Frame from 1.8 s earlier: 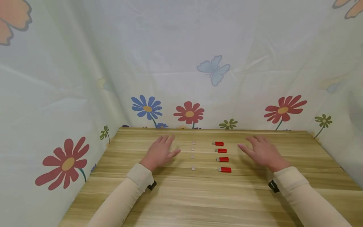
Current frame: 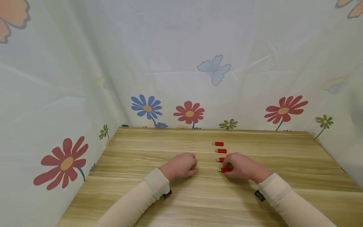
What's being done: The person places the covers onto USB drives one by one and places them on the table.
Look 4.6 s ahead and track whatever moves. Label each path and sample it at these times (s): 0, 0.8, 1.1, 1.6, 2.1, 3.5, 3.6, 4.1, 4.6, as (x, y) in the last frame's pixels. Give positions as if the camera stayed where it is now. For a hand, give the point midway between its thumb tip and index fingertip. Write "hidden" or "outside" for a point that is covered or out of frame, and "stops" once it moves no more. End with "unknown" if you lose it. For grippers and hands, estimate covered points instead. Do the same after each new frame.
red USB drive: (225, 170) (224, 169) (224, 170) (224, 170) (224, 167) (222, 162) (221, 162) (219, 162) (217, 162)
clear USB cover: (193, 168) hidden hidden (193, 167) (192, 164) (195, 161) (196, 161) (200, 160) (202, 161)
left hand: (196, 169) (195, 168) (195, 168) (193, 166) (196, 164) (197, 162) (197, 162) (202, 161) (206, 162)
right hand: (225, 170) (226, 170) (228, 170) (229, 170) (228, 167) (222, 163) (221, 163) (219, 163) (218, 163)

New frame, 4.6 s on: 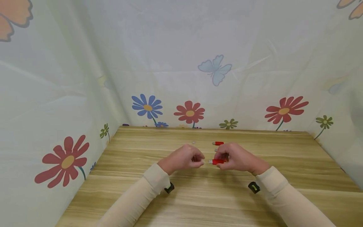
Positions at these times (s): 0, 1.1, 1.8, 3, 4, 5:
clear USB cover: (202, 161) (205, 162) (206, 162) (206, 163) (208, 161) (210, 163)
left hand: (206, 161) (208, 163) (208, 163) (210, 164) stops

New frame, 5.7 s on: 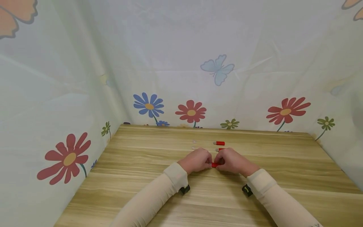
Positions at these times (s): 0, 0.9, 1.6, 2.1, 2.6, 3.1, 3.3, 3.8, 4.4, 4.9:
left hand: (213, 164) (213, 164) (212, 164) (205, 156) (194, 154) stops
right hand: (217, 165) (217, 165) (217, 164) (220, 158) (223, 158) (225, 159) stops

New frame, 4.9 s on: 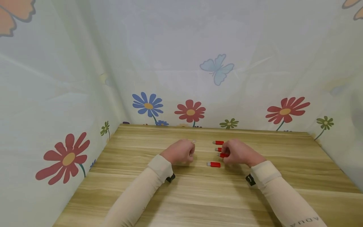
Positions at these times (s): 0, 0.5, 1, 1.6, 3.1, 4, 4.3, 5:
red USB drive: (223, 155) (221, 154) (218, 154) (214, 154) stops
clear USB cover: (192, 155) (192, 153) (193, 152) (198, 153) (206, 155) (207, 155) (207, 156) (208, 153)
left hand: (192, 155) (193, 154) (195, 153) (201, 154) (208, 156) stops
right hand: (225, 156) (223, 155) (220, 156) (215, 156) stops

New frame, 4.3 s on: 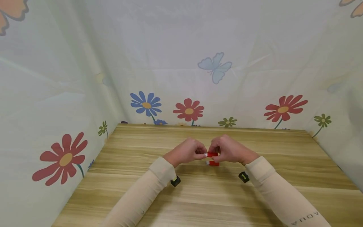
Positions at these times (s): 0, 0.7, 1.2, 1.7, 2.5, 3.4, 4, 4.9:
left hand: (209, 155) (209, 153) (210, 154) (209, 155) (209, 156) (202, 146) (189, 143) (192, 145)
right hand: (212, 156) (213, 153) (213, 155) (213, 156) (214, 156) (219, 146) (219, 148) (220, 149)

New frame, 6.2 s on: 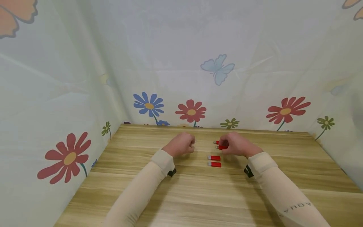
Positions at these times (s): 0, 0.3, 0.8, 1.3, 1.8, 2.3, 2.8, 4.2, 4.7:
red USB drive: (222, 147) (221, 148) (216, 152) (214, 154) (212, 154) (211, 154) (210, 154) (212, 149) (213, 148)
clear USB cover: (193, 146) (195, 146) (198, 151) (201, 153) (203, 154) (203, 154) (204, 154) (206, 149) (209, 148)
left hand: (194, 146) (198, 146) (200, 152) (204, 153) (205, 155) (206, 155) (207, 155) (209, 151) (212, 149)
right hand: (222, 149) (222, 150) (217, 153) (214, 154) (212, 154) (211, 155) (210, 155) (212, 150) (217, 150)

